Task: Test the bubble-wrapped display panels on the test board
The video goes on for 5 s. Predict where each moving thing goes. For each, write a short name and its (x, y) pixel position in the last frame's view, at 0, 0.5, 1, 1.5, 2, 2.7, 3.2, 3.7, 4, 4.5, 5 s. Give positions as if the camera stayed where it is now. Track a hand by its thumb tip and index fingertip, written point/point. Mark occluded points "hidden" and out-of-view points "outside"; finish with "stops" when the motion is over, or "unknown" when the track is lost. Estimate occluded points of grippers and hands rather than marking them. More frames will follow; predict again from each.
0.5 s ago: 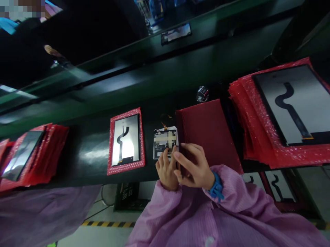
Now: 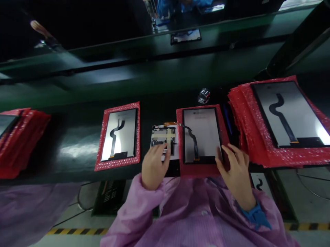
orange ribbon cable: (171, 123) (171, 123) (171, 123) (171, 123) (171, 123) (171, 123) (155, 111) stops
left hand: (169, 149)/(168, 144) (180, 126)/(178, 130) (179, 126)/(177, 131) (179, 125)/(177, 130) (175, 120)/(176, 125) (154, 127)/(157, 129) (151, 126)/(154, 131) (151, 125)/(154, 131) (153, 126)/(155, 131) (150, 125)/(153, 125) (155, 132)/(156, 130)
right hand: (218, 159)/(222, 146) (184, 129)/(184, 131) (183, 130)/(183, 133) (181, 129)/(183, 132) (182, 126)/(185, 131) (166, 127)/(167, 128) (160, 125)/(163, 129) (161, 126)/(164, 129) (160, 126)/(163, 129) (161, 121)/(161, 122) (160, 125)/(161, 127)

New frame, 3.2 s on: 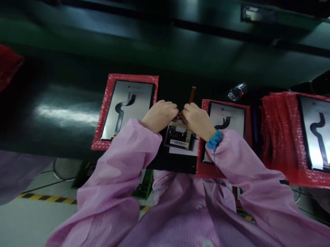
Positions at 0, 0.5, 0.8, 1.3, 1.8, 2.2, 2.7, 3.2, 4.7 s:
left hand: (172, 111)/(173, 118) (173, 111)/(173, 118) (174, 112)/(174, 118) (172, 110)/(174, 110) (174, 120)/(174, 117) (173, 119)/(176, 116) stops
right hand: (183, 113)/(183, 118) (183, 114)/(184, 118) (183, 114)/(182, 118) (187, 109)/(184, 110) (183, 113)/(181, 115) (182, 114)/(181, 117) (181, 117)/(180, 120) stops

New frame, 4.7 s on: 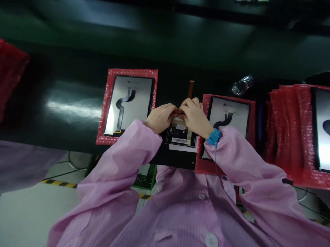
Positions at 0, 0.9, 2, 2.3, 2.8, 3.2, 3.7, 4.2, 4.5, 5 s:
orange ribbon cable: (190, 92) (190, 92) (190, 95) (200, 111) (203, 120) (203, 121) hidden hidden hidden hidden
left hand: (174, 113)/(176, 114) (195, 102)/(190, 94) (200, 91)/(202, 97) (209, 112)/(206, 118) (207, 121)/(204, 126) (207, 123)/(203, 127) stops
right hand: (181, 114)/(180, 116) (228, 112)/(229, 104) (218, 124)/(218, 131) (216, 131)/(219, 135) (216, 126)/(221, 131) (215, 126)/(219, 131) (213, 126)/(217, 130) (213, 126)/(216, 131) (214, 127)/(215, 131) (211, 127)/(211, 131)

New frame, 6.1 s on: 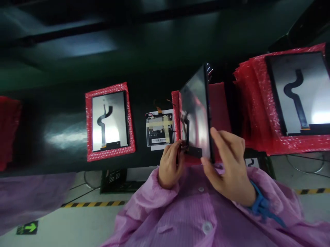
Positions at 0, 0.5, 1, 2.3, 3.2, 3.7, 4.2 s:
display panel with black flex cable: (196, 117) (176, 123) (173, 122) stops
right hand: (205, 159)/(213, 128) (173, 172)/(160, 152) (174, 170)/(160, 160) (172, 169)/(162, 153) stops

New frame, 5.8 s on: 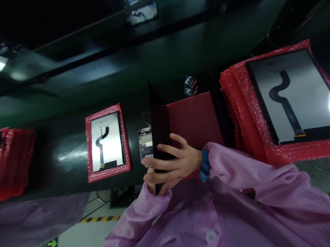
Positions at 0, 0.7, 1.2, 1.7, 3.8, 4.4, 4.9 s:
display panel with black flex cable: (160, 137) (164, 136) (162, 136) (162, 138) (170, 137) (194, 131) (193, 132)
right hand: (157, 191)/(144, 176) (162, 188)/(149, 170) (162, 187)/(149, 170) (163, 190)/(147, 171) (168, 184)/(158, 172) (209, 160)/(207, 149) (168, 131)/(169, 132)

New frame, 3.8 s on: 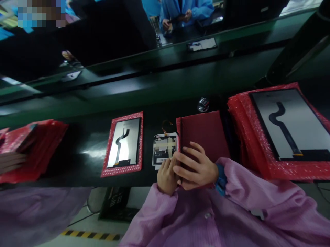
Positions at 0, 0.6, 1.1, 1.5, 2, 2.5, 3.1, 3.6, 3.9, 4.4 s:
display panel with black flex cable: (181, 145) (202, 143) stops
left hand: (178, 165)/(180, 154) (170, 154)/(175, 148) (178, 138)/(177, 140) (178, 137)/(178, 141) (178, 136)/(178, 140) (177, 134)/(177, 138) (162, 132)/(164, 132) (165, 138)/(165, 140) stops
right hand: (179, 183)/(174, 169) (216, 170)/(215, 158) (181, 138)/(182, 140) (182, 139)/(183, 141) (181, 139)/(183, 141) (179, 139)/(184, 141) (187, 127)/(188, 128) (188, 128)/(188, 128) (188, 129)/(187, 128) (186, 130)/(186, 129)

